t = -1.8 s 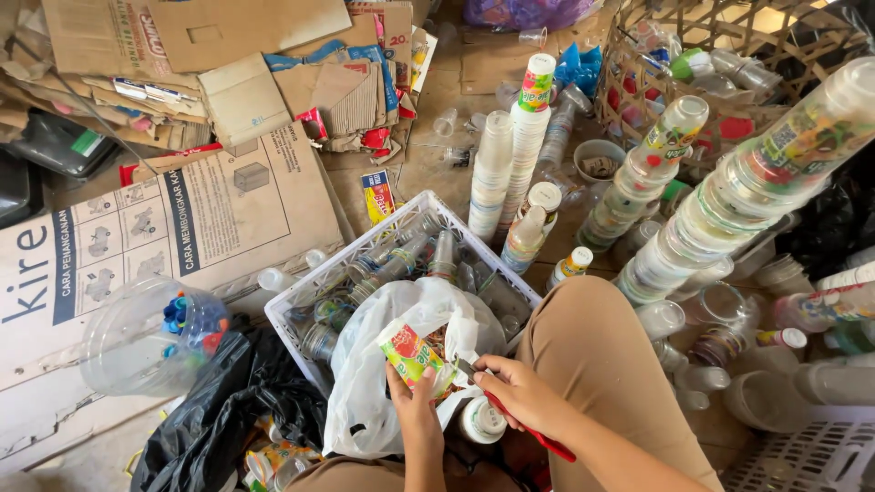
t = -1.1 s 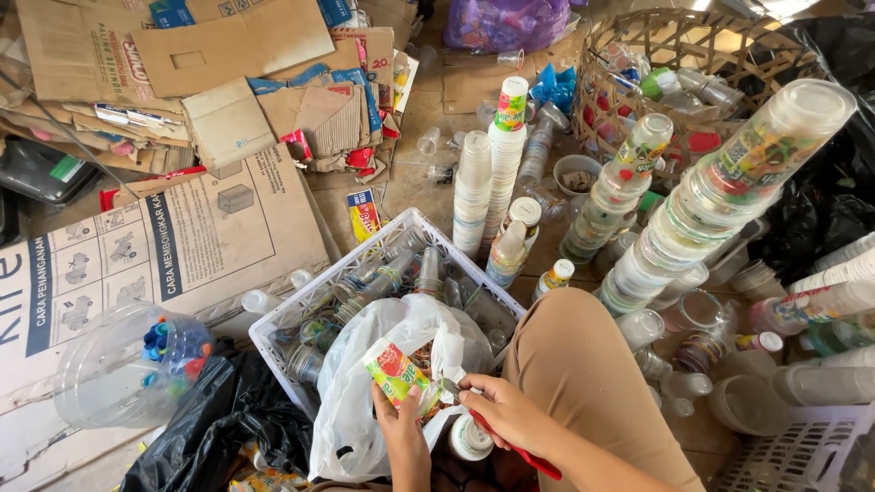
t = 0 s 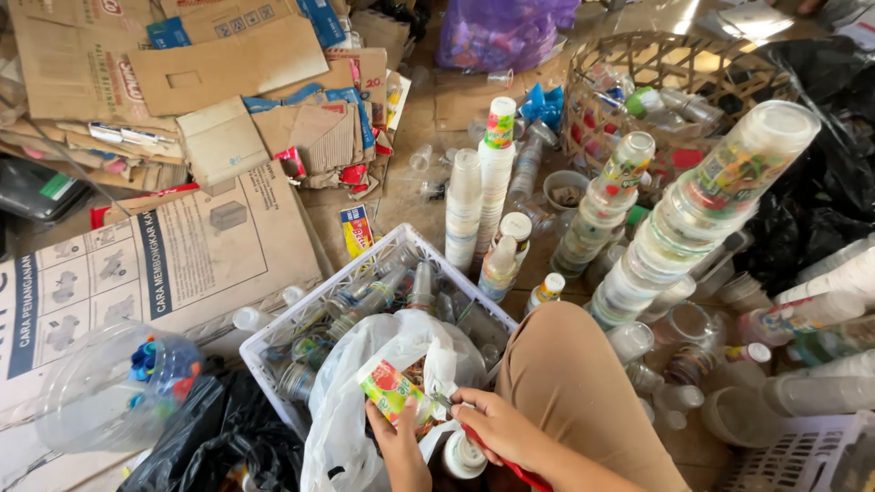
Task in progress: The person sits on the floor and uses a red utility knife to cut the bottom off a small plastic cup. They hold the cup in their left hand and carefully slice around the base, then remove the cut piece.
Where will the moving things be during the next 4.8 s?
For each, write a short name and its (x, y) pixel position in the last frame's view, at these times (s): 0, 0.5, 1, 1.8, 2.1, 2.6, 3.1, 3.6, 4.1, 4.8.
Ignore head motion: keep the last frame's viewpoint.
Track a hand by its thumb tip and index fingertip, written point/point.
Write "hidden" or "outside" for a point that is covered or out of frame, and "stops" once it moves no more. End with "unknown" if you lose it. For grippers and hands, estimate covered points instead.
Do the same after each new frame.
small plastic cup with green and red label: (392, 391) (390, 392) (391, 389) (393, 391) (398, 393) (364, 400) (321, 414) (338, 406) (352, 405) (358, 411)
red utility knife: (492, 448) (495, 453) (496, 448) (496, 446) (495, 446) (485, 442) (507, 390) (450, 391) (458, 400) (456, 415)
left hand: (408, 406)/(382, 390) (408, 403)/(383, 393) (399, 411)/(375, 390) (405, 407)/(381, 389) (409, 408)/(385, 392) (385, 408)/(348, 406) (329, 424)/(319, 415) (356, 417)/(332, 394) (369, 420)/(340, 391) (380, 434)/(345, 393)
right hand: (458, 411)/(448, 409) (458, 410)/(448, 410) (459, 411)/(447, 413) (464, 411)/(452, 410) (468, 402)/(453, 407) (446, 404)/(458, 428) (432, 427)/(451, 395) (423, 397)/(431, 390) (432, 400)/(424, 385) (434, 418)/(430, 408)

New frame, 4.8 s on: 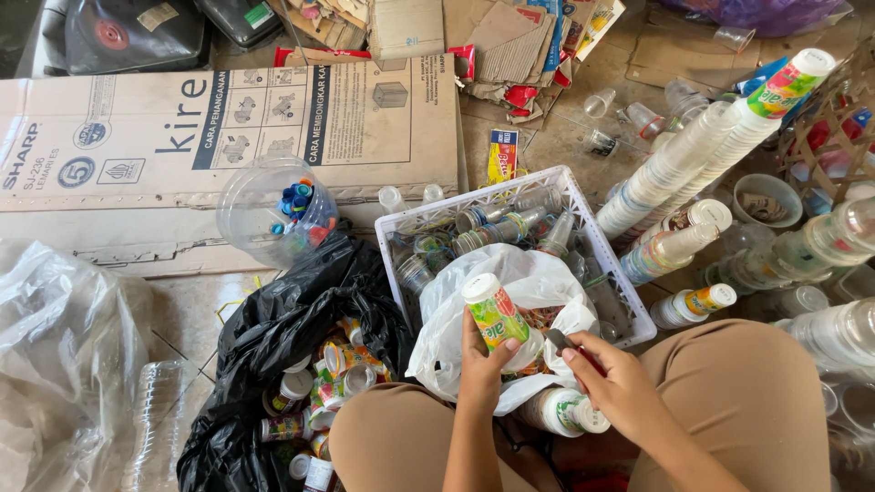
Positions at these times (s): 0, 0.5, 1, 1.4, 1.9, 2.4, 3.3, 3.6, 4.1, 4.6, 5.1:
small plastic cup with green and red label: (499, 317) (506, 319) (506, 318) (507, 320) (507, 318) (513, 318) (503, 315) (504, 315) (499, 316) (524, 313) (516, 312)
red utility knife: (592, 366) (586, 367) (595, 404) (593, 399) (598, 400) (594, 402) (592, 411) (590, 413) (581, 377) (602, 398) (599, 401)
left hand: (516, 346)/(489, 296) (523, 346)/(499, 297) (522, 344)/(497, 299) (525, 345)/(501, 299) (520, 342)/(497, 299) (526, 342)/(501, 298) (516, 335)/(485, 300) (518, 335)/(481, 303) (518, 327)/(489, 306) (536, 341)/(510, 303) (530, 340)/(498, 300)
right hand: (571, 358)/(562, 347) (562, 358)/(554, 347) (567, 359)/(554, 354) (566, 360)/(553, 353) (574, 356)/(561, 347) (567, 358)/(555, 351) (567, 361)/(552, 356) (564, 363)/(550, 357) (562, 365)/(550, 361) (578, 345)/(562, 348) (576, 352)/(559, 348)

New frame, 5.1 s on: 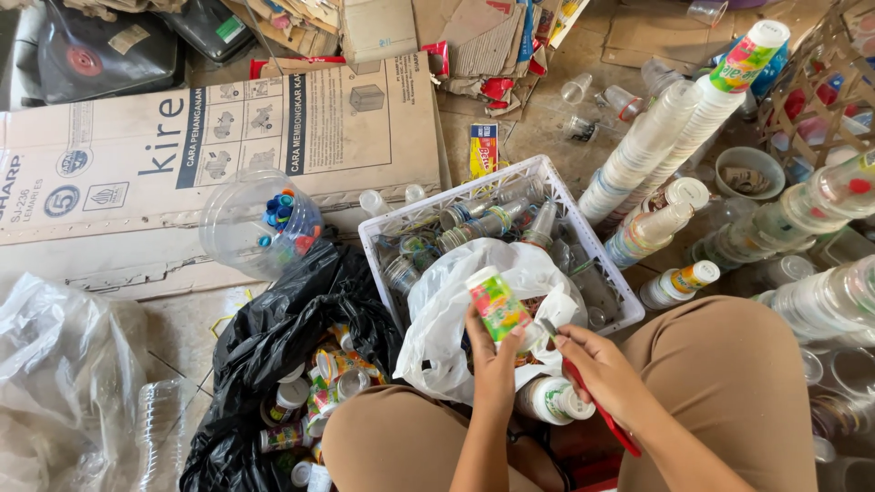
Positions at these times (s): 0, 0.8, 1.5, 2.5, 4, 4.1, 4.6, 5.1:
small plastic cup with green and red label: (502, 307) (498, 310) (512, 310) (434, 308) (473, 310) (477, 311) stops
red utility knife: (591, 390) (582, 388) (579, 375) (544, 327) (553, 355) (553, 353) (568, 374) (569, 385)
left hand: (517, 334)/(484, 297) (511, 343)/(480, 296) (519, 343)/(501, 299) (451, 322)/(423, 305) (484, 337)/(456, 299) (488, 337)/(460, 300) (502, 339)/(471, 302) (503, 336)/(466, 303)
right hand: (564, 343)/(548, 339) (556, 346)/(549, 364) (551, 346)/(554, 370) (517, 351)/(539, 319) (527, 350)/(528, 349) (526, 347)/(524, 344) (540, 348)/(535, 351) (539, 352)/(532, 358)

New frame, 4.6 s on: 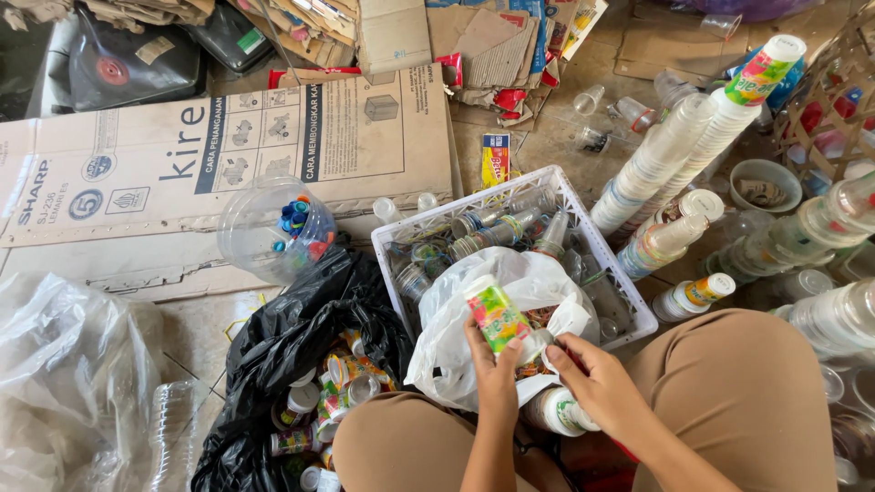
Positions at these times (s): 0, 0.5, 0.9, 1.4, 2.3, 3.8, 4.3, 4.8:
small plastic cup with green and red label: (499, 318) (494, 318) (493, 319) (513, 318) (501, 322) (495, 329) (484, 335) (498, 334)
red utility knife: (581, 383) (583, 393) (581, 376) (599, 400) (594, 408) (582, 411) (606, 416) (589, 417)
left hand: (515, 345)/(484, 309) (517, 343)/(479, 309) (519, 339)/(476, 308) (515, 341)/(515, 310) (512, 343)/(493, 313) (501, 339)/(478, 327) (484, 345)/(456, 328) (506, 349)/(468, 330)
right hand: (554, 355)/(548, 359) (552, 359)/(544, 366) (554, 358)/(548, 355) (565, 352)/(555, 364) (562, 368)/(550, 375) (560, 363)/(548, 349) (577, 362)/(567, 351) (564, 371)/(550, 357)

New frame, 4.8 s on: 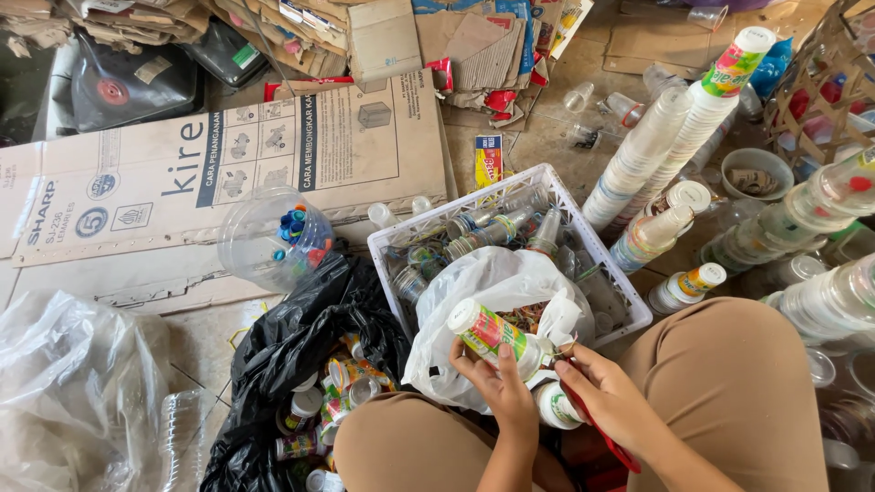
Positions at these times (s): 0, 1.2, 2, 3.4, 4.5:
small plastic cup with green and red label: (495, 336) (483, 330) (501, 331) (505, 332) (556, 401)
red utility knife: (589, 417) (600, 391) (590, 402) (588, 404) (642, 355)
left hand: (504, 351)/(466, 334) (492, 337)/(463, 321) (506, 343)/(488, 319) (515, 346)/(482, 324) (559, 416)/(537, 376)
right hand: (563, 371)/(548, 358) (582, 353)/(569, 351) (566, 365)/(552, 354) (563, 365)/(552, 356) (621, 299)/(604, 310)

